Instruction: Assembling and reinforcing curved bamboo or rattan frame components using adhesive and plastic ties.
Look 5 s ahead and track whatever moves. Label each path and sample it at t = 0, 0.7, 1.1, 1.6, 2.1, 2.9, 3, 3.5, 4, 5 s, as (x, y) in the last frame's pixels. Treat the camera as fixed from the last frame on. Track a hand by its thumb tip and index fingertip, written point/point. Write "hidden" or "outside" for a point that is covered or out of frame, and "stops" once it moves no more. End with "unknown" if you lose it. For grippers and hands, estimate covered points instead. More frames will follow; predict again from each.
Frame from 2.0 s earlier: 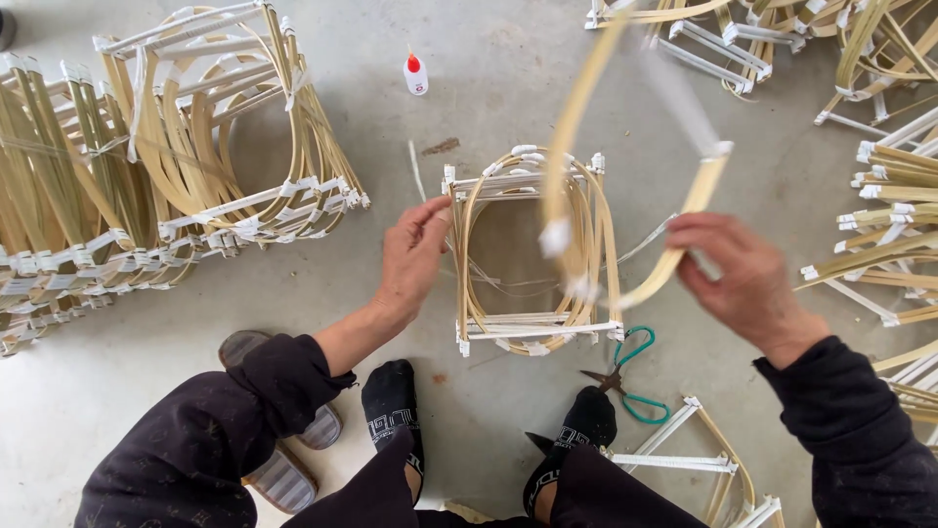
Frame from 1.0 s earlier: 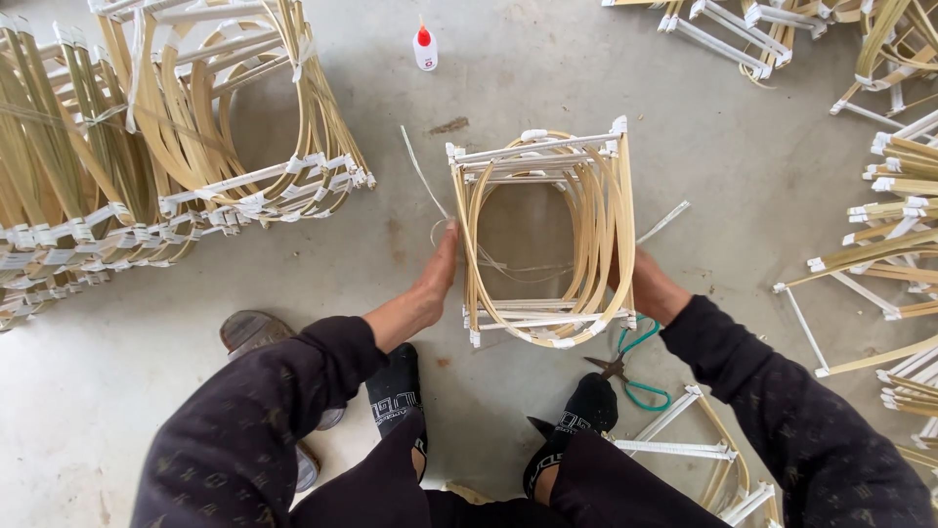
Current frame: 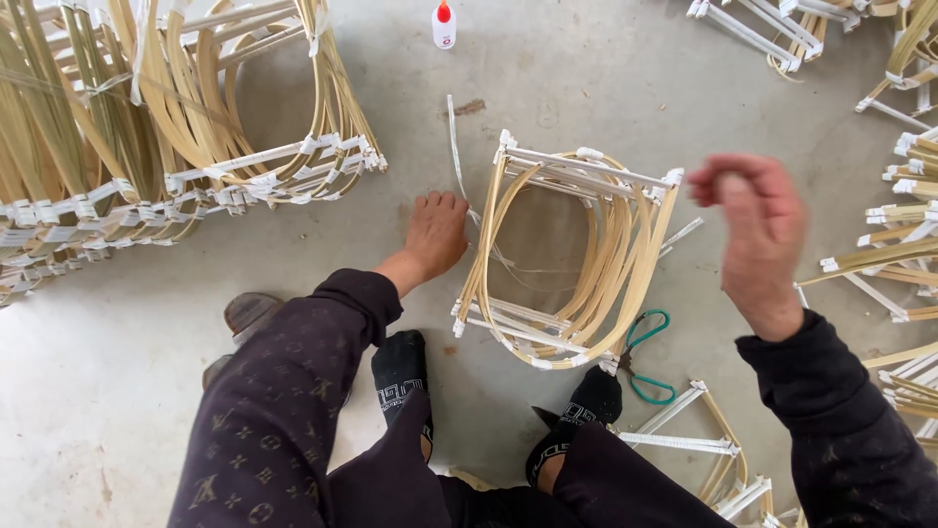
white plastic tie: (491, 252) (447, 253) (404, 216) (489, 235) (473, 231) (491, 273) (498, 272) (506, 256) (510, 263) (526, 243)
left hand: (459, 229)/(464, 208) (428, 211)/(426, 215) (429, 175)/(444, 184) (459, 237)/(467, 227) (414, 207)/(419, 199) (483, 242)/(496, 240) (487, 244)/(499, 237) (494, 242)/(507, 234) (514, 253)/(526, 247) (485, 268)/(502, 257)
right hand: (722, 185)/(706, 170) (531, 257)/(528, 248) (513, 244)/(515, 238) (520, 249)/(527, 248) (549, 251)/(552, 249) (517, 285)/(499, 268) (534, 284)/(517, 263) (535, 266)/(517, 248) (524, 257)/(509, 239) (523, 234)/(520, 245)

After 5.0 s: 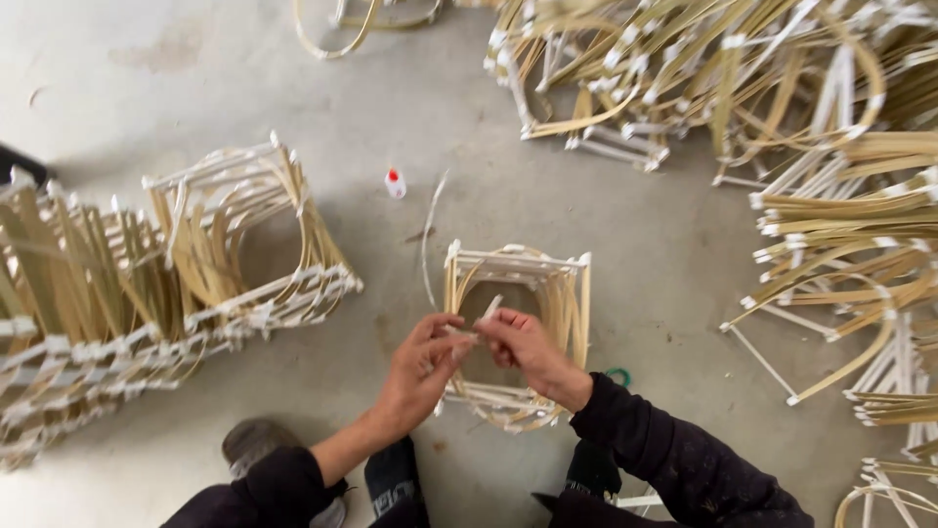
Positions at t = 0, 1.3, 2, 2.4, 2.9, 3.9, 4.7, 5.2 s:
white plastic tie: (478, 323) (482, 303) (477, 317) (470, 320) (470, 322) (455, 295) stops
left hand: (456, 352)/(469, 341) (479, 310)/(482, 322) (464, 319)/(468, 319) (460, 325)/(464, 320) (468, 330)/(459, 324) (570, 383)/(563, 363) (664, 481)/(699, 456) (644, 479)/(672, 465)
right hand: (487, 322)/(486, 331) (487, 320)/(483, 304) (479, 326)/(476, 317) (476, 322)/(475, 318) (483, 320)/(473, 321) (676, 273)/(672, 254) (587, 488)/(577, 479) (621, 319)/(607, 300)

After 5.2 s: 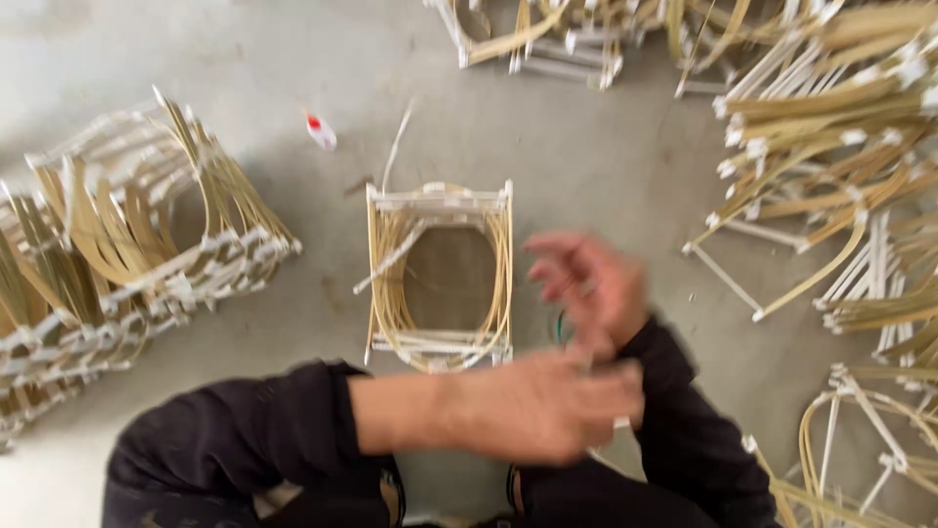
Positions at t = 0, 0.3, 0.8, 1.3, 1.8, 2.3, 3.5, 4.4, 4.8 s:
white plastic tie: (393, 158) (393, 158) (511, 280) (548, 283) (535, 282) (529, 309) (532, 279) (521, 274) (533, 275)
left hand: (574, 434)/(601, 417) (456, 273)/(463, 261) (453, 290)/(457, 272) (440, 307)/(442, 304) (513, 297)/(529, 284) (522, 314)/(536, 307) (521, 309)/(533, 297) (508, 303)/(517, 329) (498, 267)/(515, 290)
right hand: (552, 267)/(536, 250) (534, 284)/(535, 271) (584, 291)/(589, 287) (653, 276)/(641, 270) (560, 294)/(549, 281) (547, 278)/(540, 254) (534, 289)/(524, 290) (529, 253)/(515, 251) (571, 260)/(558, 260)

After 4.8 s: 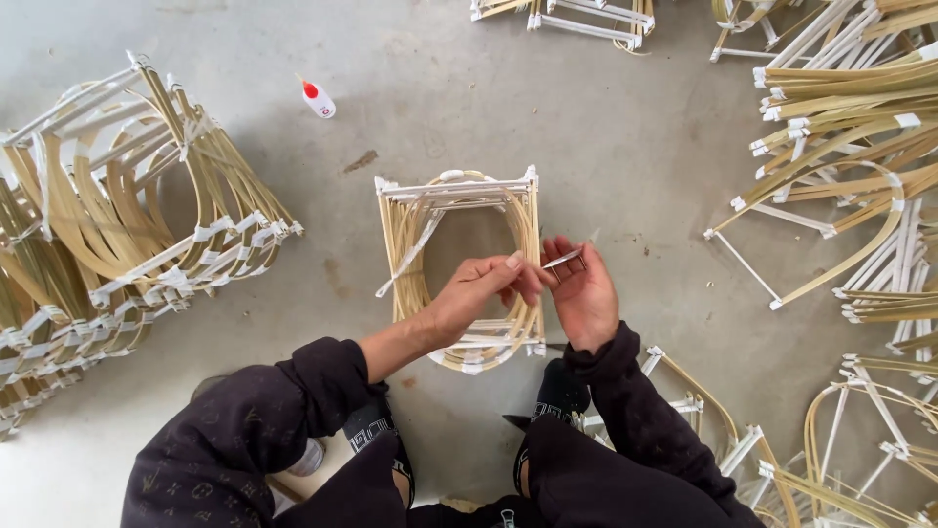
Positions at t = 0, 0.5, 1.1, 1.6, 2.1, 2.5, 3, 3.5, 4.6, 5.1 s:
stack of curved bamboo frames: (460, 268) (458, 276) (491, 259) (482, 256) (482, 256) (482, 256) (482, 256) (482, 256) outside outside
white plastic tie: (551, 264) (535, 261) (596, 245) (579, 238) (569, 233) (555, 251) (560, 250) (549, 237) hidden hidden
left hand: (516, 257)/(533, 282) (515, 266)/(492, 298) (590, 243)/(574, 264) (561, 259)/(555, 246) (555, 249)/(546, 250) (544, 247)/(539, 247) (555, 255)/(544, 249) (539, 317)/(535, 248) outside outside
right hand: (589, 243)/(574, 243) (551, 221)/(553, 233) (582, 260)/(572, 243) (572, 244)/(565, 238) (571, 238)/(565, 236) (558, 255)/(549, 249) (570, 252)/(551, 241) (579, 215)/(569, 207) (592, 229)/(584, 219) (588, 232)/(580, 221)

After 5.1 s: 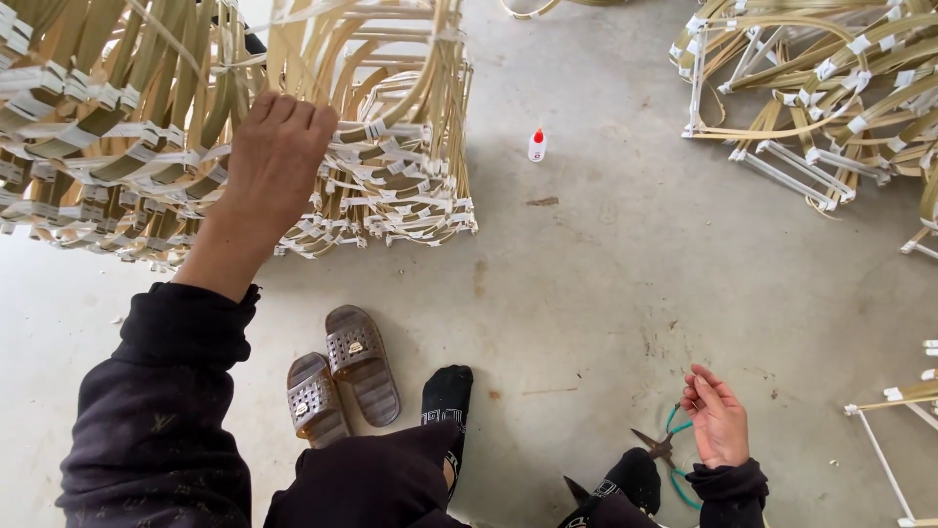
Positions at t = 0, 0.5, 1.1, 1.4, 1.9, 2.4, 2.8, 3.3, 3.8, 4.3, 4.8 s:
stack of curved bamboo frames: (366, 73) (339, 77) stops
pair of long white plastic ties: hidden hidden hidden hidden hidden (844, 469) (758, 321) (643, 332) (641, 385) (627, 381) (619, 348)
U-shaped bamboo frame with white crossbar: outside outside outside outside outside outside outside outside outside outside (792, 319)
left hand: (305, 143)/(321, 122) (399, 201)/(432, 123) (481, 478)/(534, 467) (465, 474)/(511, 455) (498, 476)/(541, 467) (605, 478)/(631, 454) (675, 398)/(689, 400) (597, 347)/(600, 362) (571, 358)/(567, 368) (588, 354)/(581, 356) (568, 338)/(563, 335)
right hand: (701, 381)/(695, 367) (725, 428)/(719, 412) outside outside outside (806, 480)/(801, 476) (745, 338)/(729, 329) (734, 279)/(692, 270) (787, 403)/(766, 399) (892, 435)/(907, 445) (728, 441)/(709, 427)

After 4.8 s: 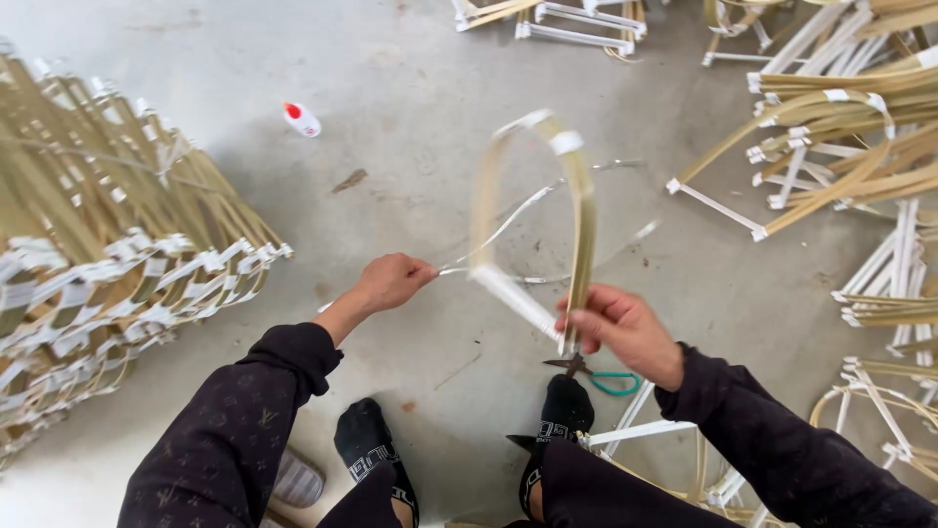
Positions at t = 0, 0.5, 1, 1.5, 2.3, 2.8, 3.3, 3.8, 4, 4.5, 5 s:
pair of long white plastic ties: (491, 249) (452, 206) (503, 320) (484, 304) (449, 242) stops
U-shaped bamboo frame with white crossbar: (531, 227) (465, 286) (555, 413) (487, 336) (437, 267) stops
U-shaped bamboo frame with white crossbar: (645, 447) (645, 447) (645, 447) (645, 447) (645, 447) (651, 437) (638, 455) (827, 361) (720, 301) (422, 348) (437, 298)
left hand: (429, 275)/(427, 272) (413, 280)/(416, 300) (466, 345)/(449, 381) (417, 330)/(423, 324) (422, 329)/(419, 284) (369, 326)/(382, 298) (380, 343)/(386, 321) (384, 345)/(390, 326) (414, 316)/(417, 305) (393, 279)/(410, 287) (397, 280)/(371, 256)
right hand: (578, 316)/(562, 309) (545, 286)/(526, 294) (484, 365)/(483, 233) (538, 310)/(539, 315) (661, 358)/(667, 322) (671, 429)/(675, 409) (681, 427)/(687, 428) outside/(930, 413) (836, 371)/(828, 346) (549, 338)/(554, 317) (602, 295)/(602, 271)

